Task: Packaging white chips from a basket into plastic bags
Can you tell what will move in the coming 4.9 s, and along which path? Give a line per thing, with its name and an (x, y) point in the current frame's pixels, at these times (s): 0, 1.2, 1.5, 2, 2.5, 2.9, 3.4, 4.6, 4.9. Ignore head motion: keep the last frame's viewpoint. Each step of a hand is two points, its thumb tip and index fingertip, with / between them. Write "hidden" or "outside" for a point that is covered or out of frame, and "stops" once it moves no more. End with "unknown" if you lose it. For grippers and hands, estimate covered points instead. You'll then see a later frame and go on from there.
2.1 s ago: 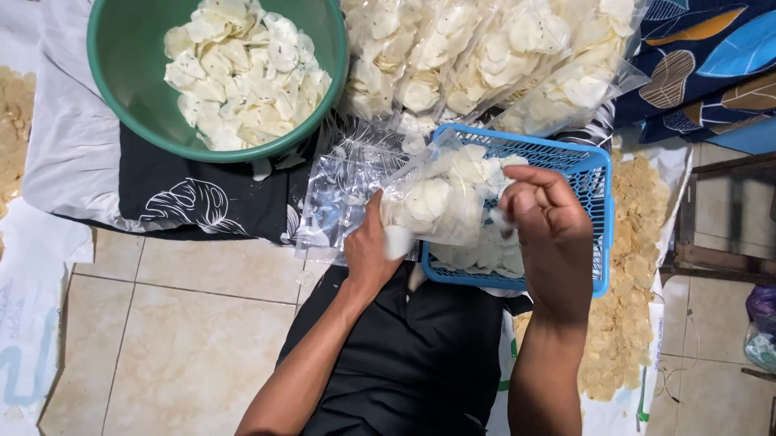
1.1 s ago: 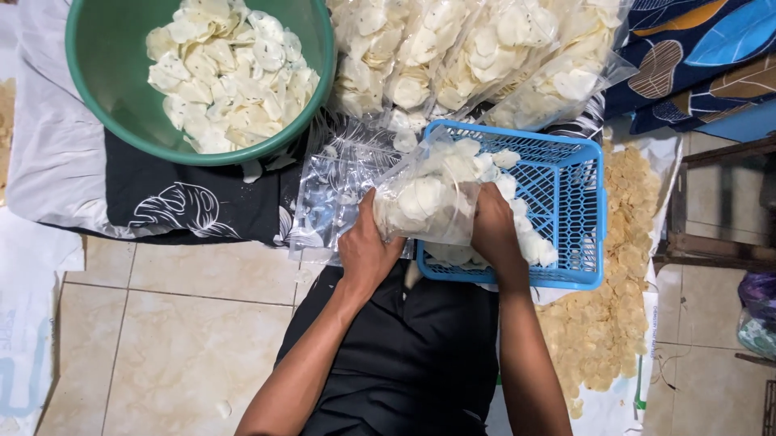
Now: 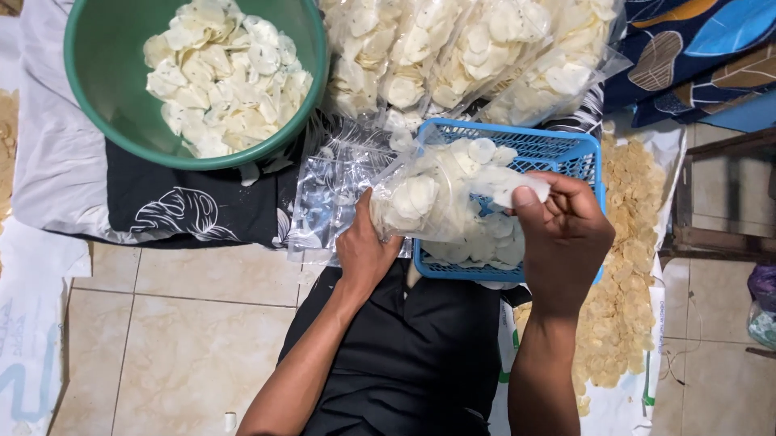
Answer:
clear plastic bag full of white chips: (418, 199) (418, 194) (415, 195) (417, 195) (418, 194) (420, 196) (384, 193) (402, 198) (403, 210)
small bunch of white chips: hidden hidden hidden (496, 199) (509, 177) (494, 155) hidden hidden hidden
right hand: (519, 189)/(532, 175) (476, 252)/(471, 248) (477, 229)/(485, 214) (484, 211)/(486, 203) (540, 170)/(536, 156) (493, 163)/(498, 162) (478, 188)/(475, 158) (500, 190)/(513, 168) (484, 185)/(500, 167)

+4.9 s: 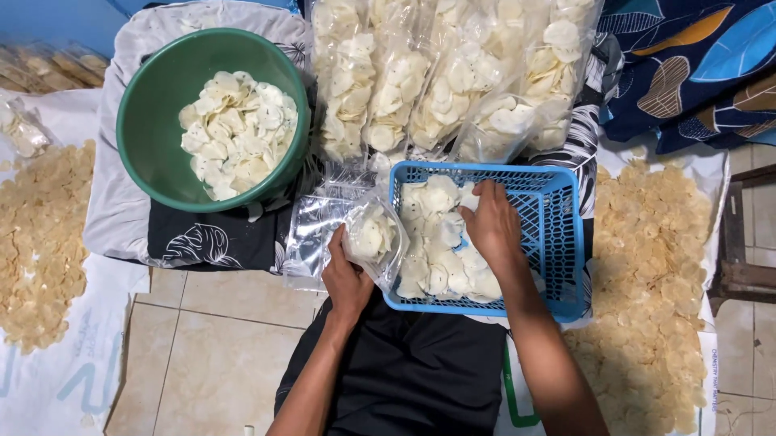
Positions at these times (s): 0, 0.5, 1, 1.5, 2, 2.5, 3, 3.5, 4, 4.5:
clear plastic bag full of white chips: (375, 236) (370, 229) (379, 226) (390, 226) (391, 226) (384, 224) (382, 222) (378, 221) (377, 217) (340, 159)
left hand: (371, 256)/(343, 224) (362, 254)/(338, 222) (363, 248)/(338, 216) (371, 247)/(346, 219) (370, 248)/(344, 219) (367, 248)/(340, 217) (367, 247)/(340, 216) (363, 244)/(335, 215) (363, 247)/(334, 216) (363, 215)/(344, 197)
right hand: (462, 210)/(476, 192) (444, 196)/(445, 182) (436, 197)/(444, 193) (409, 208)/(405, 193) (454, 220)/(449, 208) (474, 234)/(477, 223) (467, 248)/(472, 232) (431, 213)/(429, 198) (364, 206)/(373, 202) (421, 145)/(410, 131)

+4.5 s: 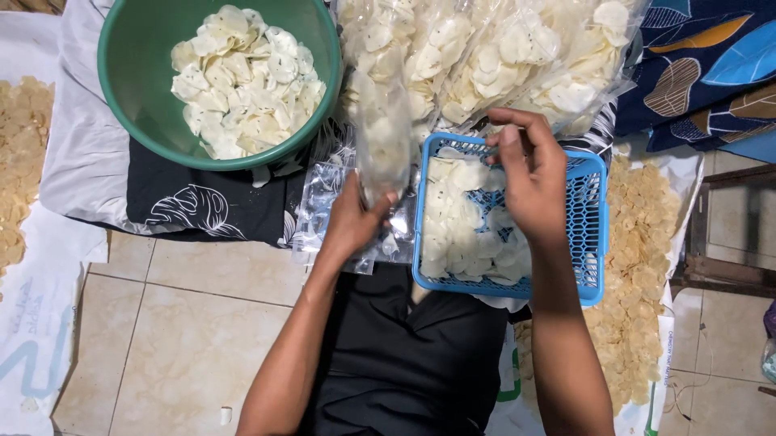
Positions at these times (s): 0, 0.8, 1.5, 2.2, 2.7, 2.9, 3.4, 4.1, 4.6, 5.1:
clear plastic bag full of white chips: (382, 136) (411, 78) (421, 69) (469, 67) (495, 64) (485, 70) (477, 81) stops
clear plastic bag: hidden hidden hidden hidden hidden hidden (369, 198) (438, 213) (479, 189) (477, 219)
left hand: (400, 199)/(377, 177) (394, 139)/(372, 106) (405, 153)/(397, 123) (433, 154)/(444, 137) (430, 131)/(456, 93) (433, 130)/(441, 92) (393, 220)/(341, 189) (396, 237)/(410, 214) (469, 247)/(463, 216) (453, 244)/(449, 250)
right hand: (504, 130)/(487, 113) (411, 128)/(450, 92) (417, 119)/(463, 98) (445, 138)/(470, 135) (445, 152)/(460, 138) (454, 151)/(460, 134) (487, 228)/(496, 211) (493, 231)/(476, 215) (442, 258)/(444, 263) (478, 247)/(479, 232)

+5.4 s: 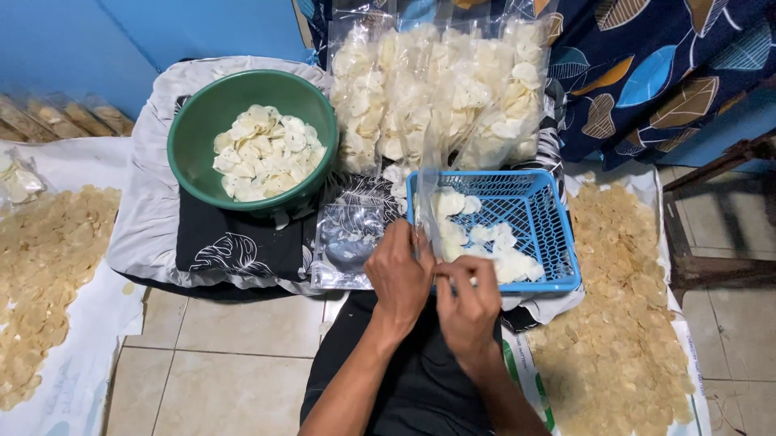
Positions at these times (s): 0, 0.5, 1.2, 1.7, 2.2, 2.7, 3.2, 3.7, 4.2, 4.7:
clear plastic bag: (430, 194) (457, 238) (442, 295) (424, 265) (401, 242) (422, 205) (420, 191) (407, 200) (404, 197) (410, 192)
left hand: (418, 229)/(413, 243) (469, 295)/(469, 297) (430, 328)/(453, 264) (436, 278)/(429, 229) (397, 265)/(393, 210) (422, 223)/(395, 167) (425, 218)/(398, 165) (421, 206)/(389, 169) (416, 209)/(382, 171) (418, 210)/(388, 173)
right hand: (442, 256)/(446, 252) (464, 232)/(456, 201) (405, 281)/(392, 230) (441, 276)/(421, 261) (414, 282)/(410, 243) (455, 233)/(461, 206) (431, 210)/(432, 211) (450, 264)/(482, 213) (437, 231)/(447, 181) (470, 193)/(471, 176)

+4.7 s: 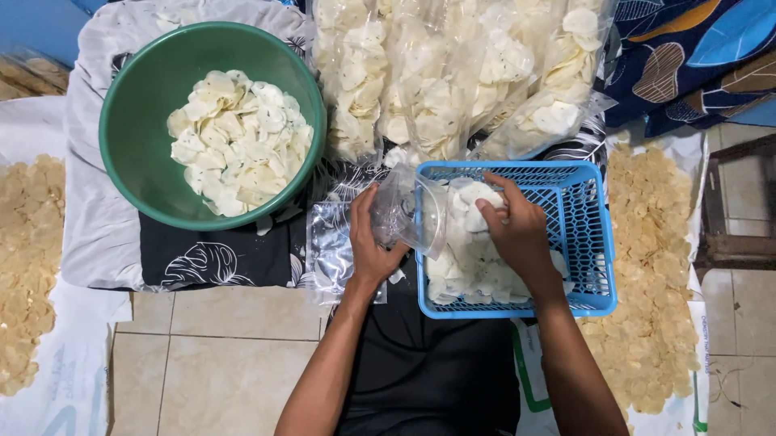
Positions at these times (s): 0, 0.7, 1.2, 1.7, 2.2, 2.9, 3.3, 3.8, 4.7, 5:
small stack of white chips: (481, 203) (490, 197) (438, 197) (384, 217) (381, 217) hidden hidden hidden hidden hidden
right hand: (479, 205)/(480, 183) (510, 203)/(509, 187) (464, 206)/(461, 168) (456, 233)/(461, 203) (495, 206)/(493, 196) (482, 208)/(473, 185) (438, 219)/(440, 203) (485, 214)/(499, 184) (440, 211)/(437, 199) (482, 203)/(471, 200)

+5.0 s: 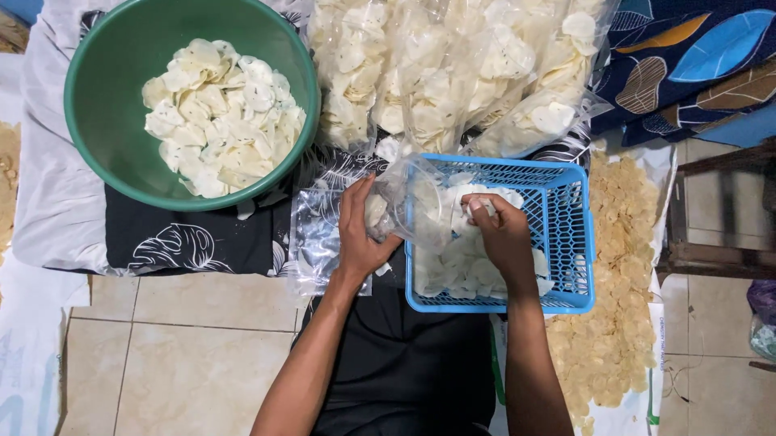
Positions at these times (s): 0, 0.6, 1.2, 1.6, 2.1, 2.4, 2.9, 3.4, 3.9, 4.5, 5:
right hand: (474, 202)/(464, 198) (457, 218)/(460, 205) (484, 199)/(488, 191) (447, 199)/(458, 171) (484, 218)/(505, 200) (427, 267)/(466, 207) (460, 223)/(475, 181) (456, 230)/(465, 196) (505, 209)/(504, 205) (503, 215)/(505, 206) (467, 226)/(466, 209)

